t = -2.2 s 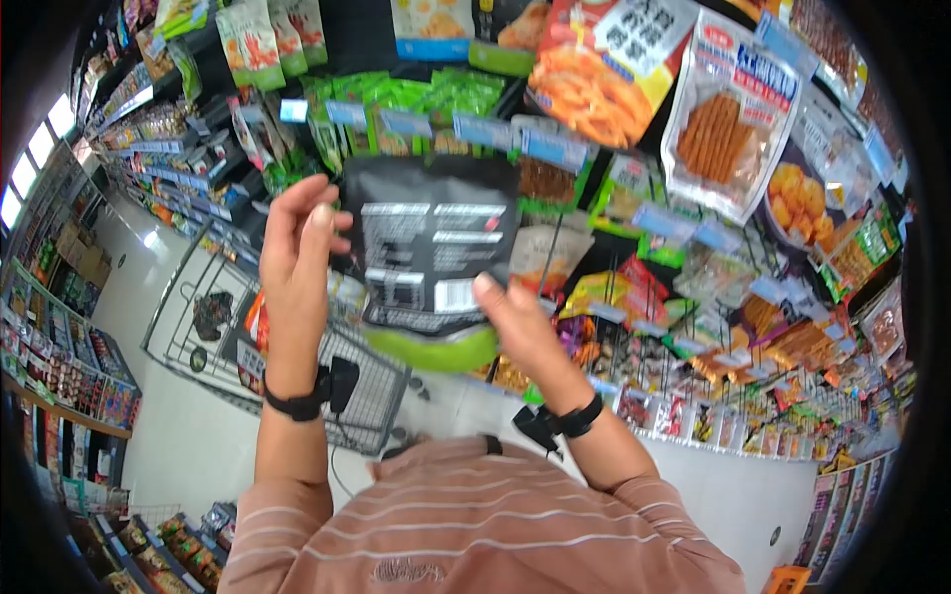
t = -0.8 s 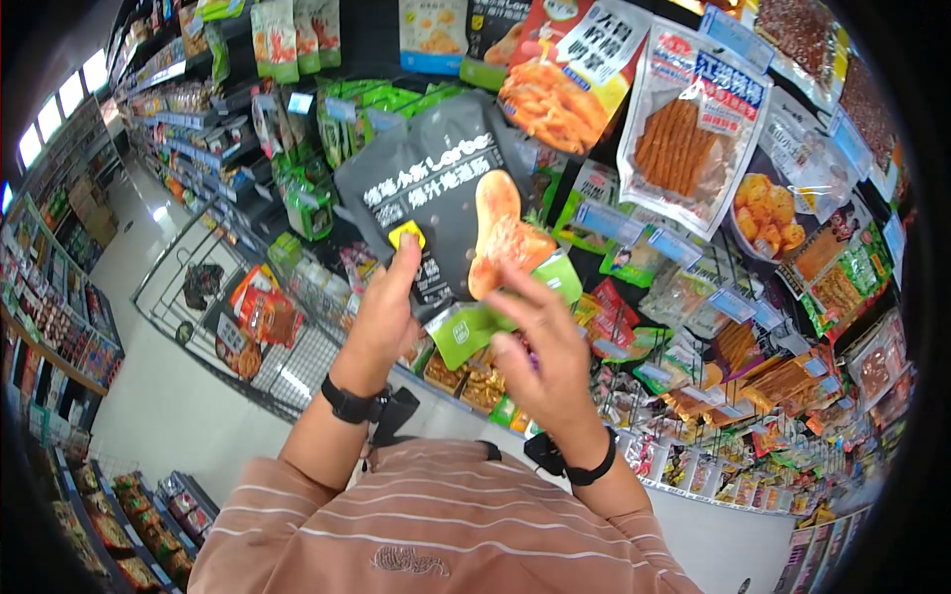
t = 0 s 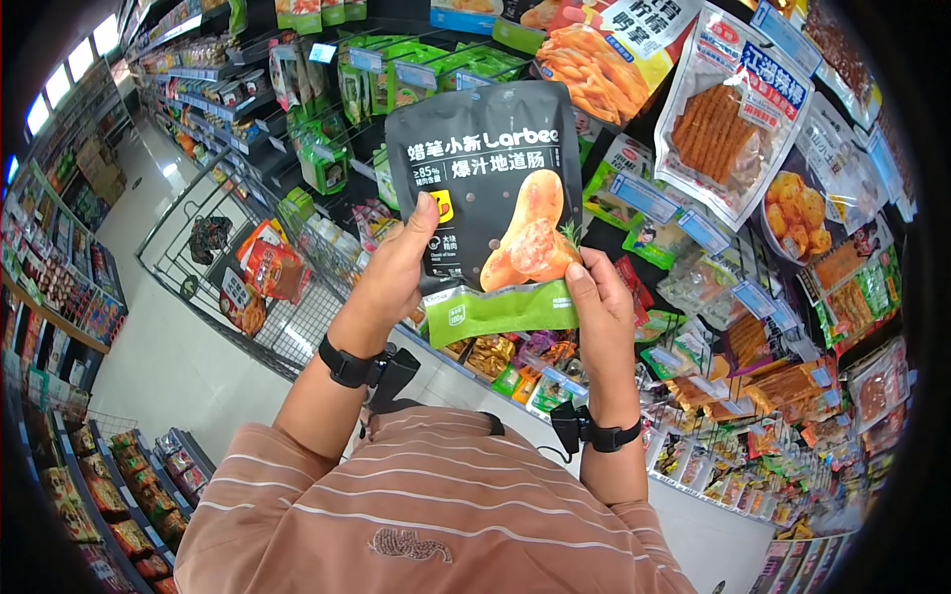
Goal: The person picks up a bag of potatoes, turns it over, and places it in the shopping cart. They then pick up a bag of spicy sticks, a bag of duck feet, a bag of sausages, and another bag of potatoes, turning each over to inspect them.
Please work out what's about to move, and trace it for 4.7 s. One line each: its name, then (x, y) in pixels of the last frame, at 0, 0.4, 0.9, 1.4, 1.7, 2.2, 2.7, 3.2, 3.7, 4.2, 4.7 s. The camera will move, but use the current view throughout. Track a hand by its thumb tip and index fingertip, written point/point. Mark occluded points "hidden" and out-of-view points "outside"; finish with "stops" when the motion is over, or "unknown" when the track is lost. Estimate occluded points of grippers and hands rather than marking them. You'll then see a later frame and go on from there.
black and green sausage bag: (487, 208) (468, 200) (417, 161) (390, 141) (386, 129) (388, 113) (388, 111) (391, 98) (393, 68) (380, 35) (368, 10)
left hand: (425, 191)/(479, 201) (410, 187)/(461, 197) (374, 155)/(421, 169) (357, 141)/(400, 157) (353, 129)/(393, 145) (365, 152)/(381, 130) (367, 157)/(379, 126) (373, 139)/(387, 121) (375, 105)/(395, 93) (374, 71)/(392, 58) (362, 51)/(379, 40)
right hand: (574, 266)/(559, 253) (556, 257)/(543, 255) (503, 218)/(500, 232) (475, 191)/(471, 214) (473, 181)/(465, 199) (474, 162)/(466, 180) (472, 161)/(463, 175) (473, 142)/(464, 146) (479, 109)/(478, 109) (467, 76)/(474, 77) (490, 4)/(500, 3)

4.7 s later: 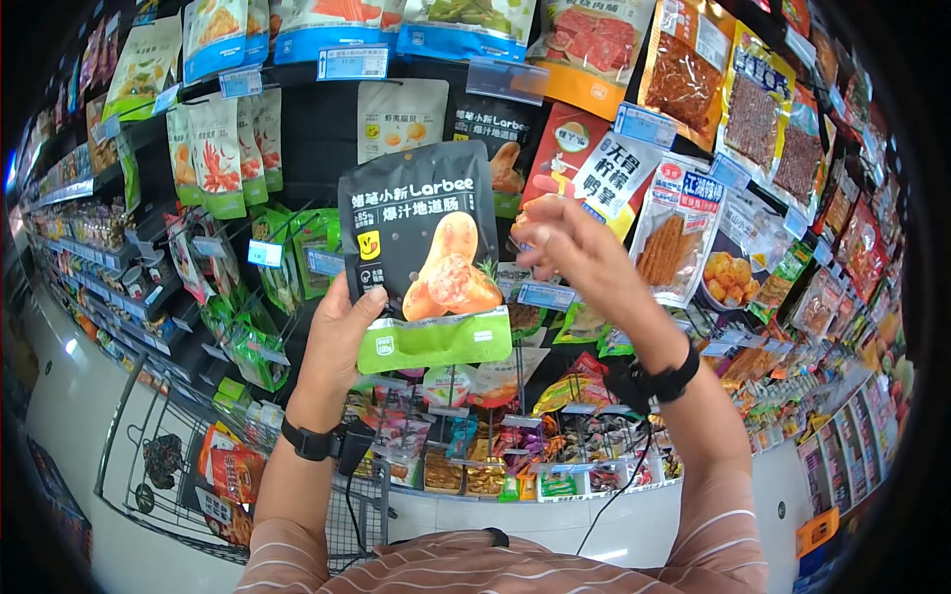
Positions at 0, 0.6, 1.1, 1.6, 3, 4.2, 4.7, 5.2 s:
black and green sausage bag: (423, 255) (453, 222) (479, 188) stops
left hand: (384, 288)/(386, 263) (403, 246)/(407, 220) (436, 207)/(439, 183) (441, 199)/(444, 175) (381, 293)/(373, 274) (343, 576)/(350, 583) (236, 541)/(242, 550) (189, 491)/(189, 496)
right hand: (541, 232)/(530, 217) (580, 85)/(552, 68) (574, 83)/(546, 68) (573, 89)/(547, 74) (557, 339)/(527, 321) (501, 497)/(489, 503) (414, 519)/(406, 524) (356, 524)/(351, 529)

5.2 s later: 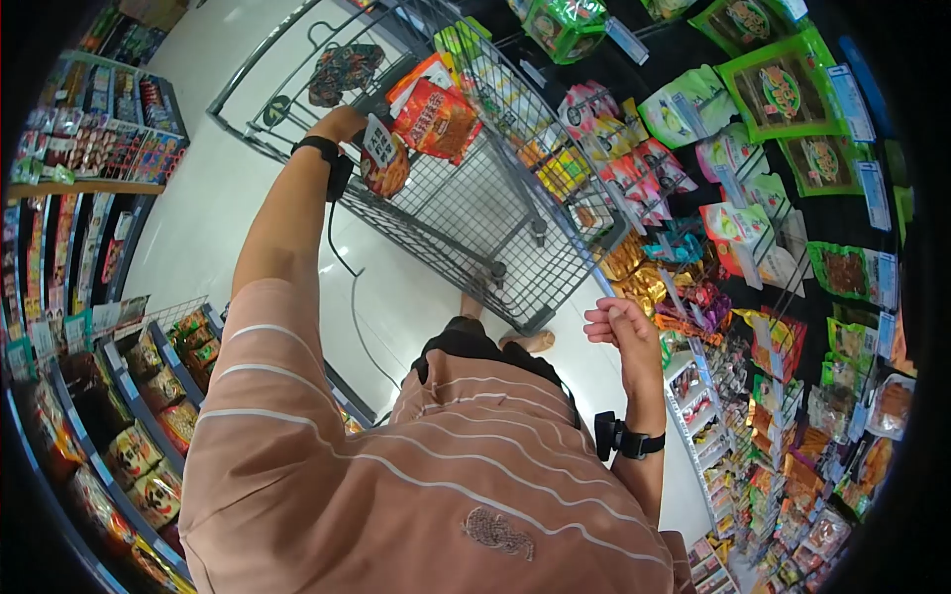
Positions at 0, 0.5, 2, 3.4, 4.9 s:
red and white duck feet bag: (382, 156) (385, 157) (706, 272) (811, 362) (835, 369)
left hand: (367, 122)/(359, 126) (373, 151)/(369, 152) (825, 371)/(828, 342) (816, 422)/(817, 398) (799, 453)/(835, 406)
right hand: (615, 309)/(599, 306) (626, 312)/(610, 311) (740, 341)/(755, 307) (827, 455)/(818, 426) (836, 455)/(835, 431)

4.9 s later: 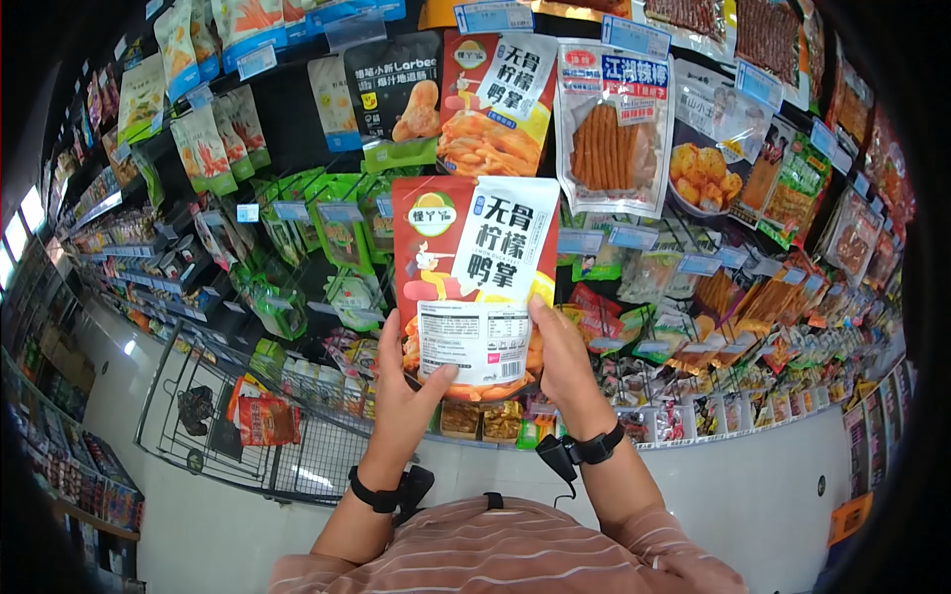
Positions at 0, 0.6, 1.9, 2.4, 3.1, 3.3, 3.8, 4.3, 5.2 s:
red and white duck feet bag: (474, 287) (497, 297) (411, 238) (403, 239) (435, 240) (475, 201) (457, 170) (436, 135) (473, 116)
left hand: (448, 369)/(397, 315) (473, 373)/(423, 319) (414, 291)/(470, 286) (402, 279)/(455, 279) (398, 248)/(461, 267) (373, 201)/(439, 210) (402, 120)/(426, 113) (387, 85)/(409, 82) (430, 64)/(449, 58)
right hand: (537, 298)/(508, 300) (561, 309)/(529, 308) (404, 357)/(389, 310) (414, 298)/(431, 244) (503, 213)/(503, 198) (541, 175)/(535, 160) (517, 141)/(505, 130) (546, 42)/(545, 35) (550, 9)/outside

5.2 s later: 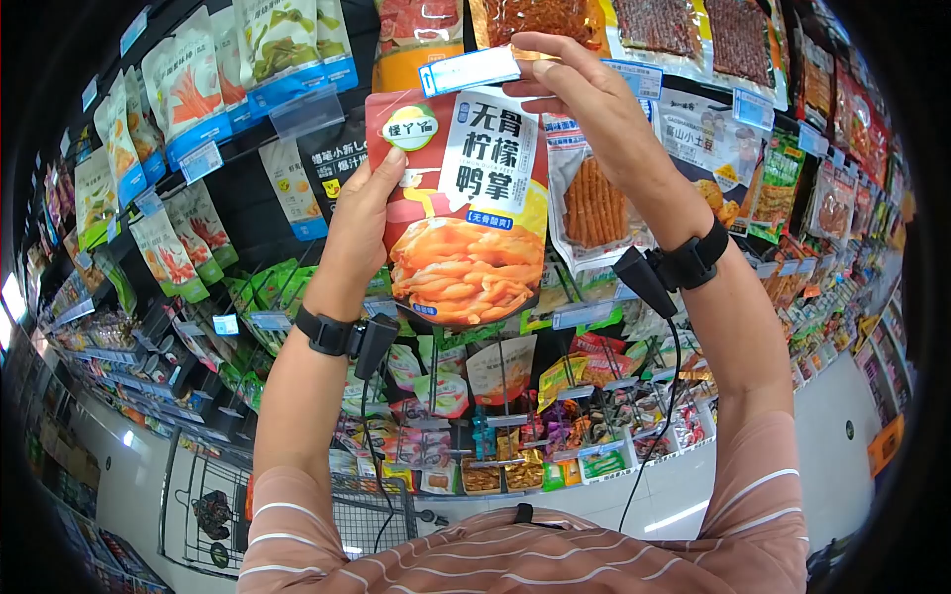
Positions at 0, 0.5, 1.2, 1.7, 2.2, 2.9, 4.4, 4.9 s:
red and white duck feet bag: (461, 205) (477, 201) (469, 192) (465, 187) (463, 181) stops
white and blue scallop bag: (293, 189) (293, 189) (293, 189) (293, 189) (293, 189) (307, 184) (275, 215) (281, 205)
left hand: (401, 150)/(420, 137) (419, 146)/(438, 135) (422, 137)/(436, 136) (425, 143)/(436, 146) (448, 226)/(429, 177) (270, 177)/(268, 180) (225, 197)/(238, 187) (230, 201)/(243, 197)
right hand: (541, 65)/(514, 46) (533, 60)/(507, 51) (543, 114)/(520, 114) (512, 242)/(508, 219) (516, 260)/(505, 232) (530, 291)/(519, 265) (465, 330)/(461, 306) (464, 338)/(461, 315)

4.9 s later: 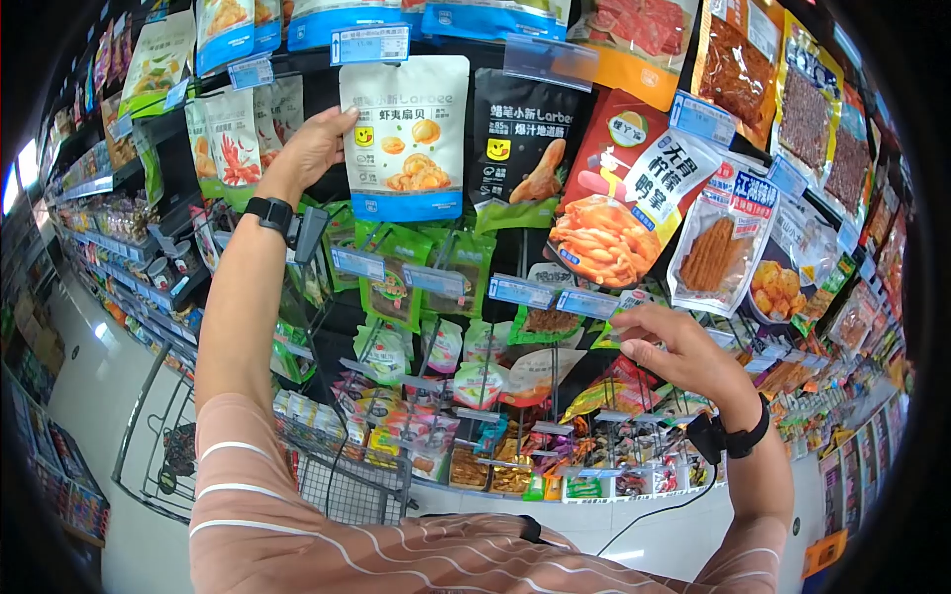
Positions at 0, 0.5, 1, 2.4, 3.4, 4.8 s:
white and blue scallop bag: (404, 138) (417, 133) (437, 143) stops
left hand: (356, 109)/(368, 112) (375, 134)/(380, 151) (613, 313)/(619, 287) (769, 366)/(765, 340) (790, 255)/(771, 241) (789, 270)/(764, 261)
right hand: (628, 349)/(620, 325) (642, 356)/(632, 330) (713, 353)/(709, 327) (824, 281)/(816, 285) (823, 279)/(815, 283) (814, 279)/(807, 282)

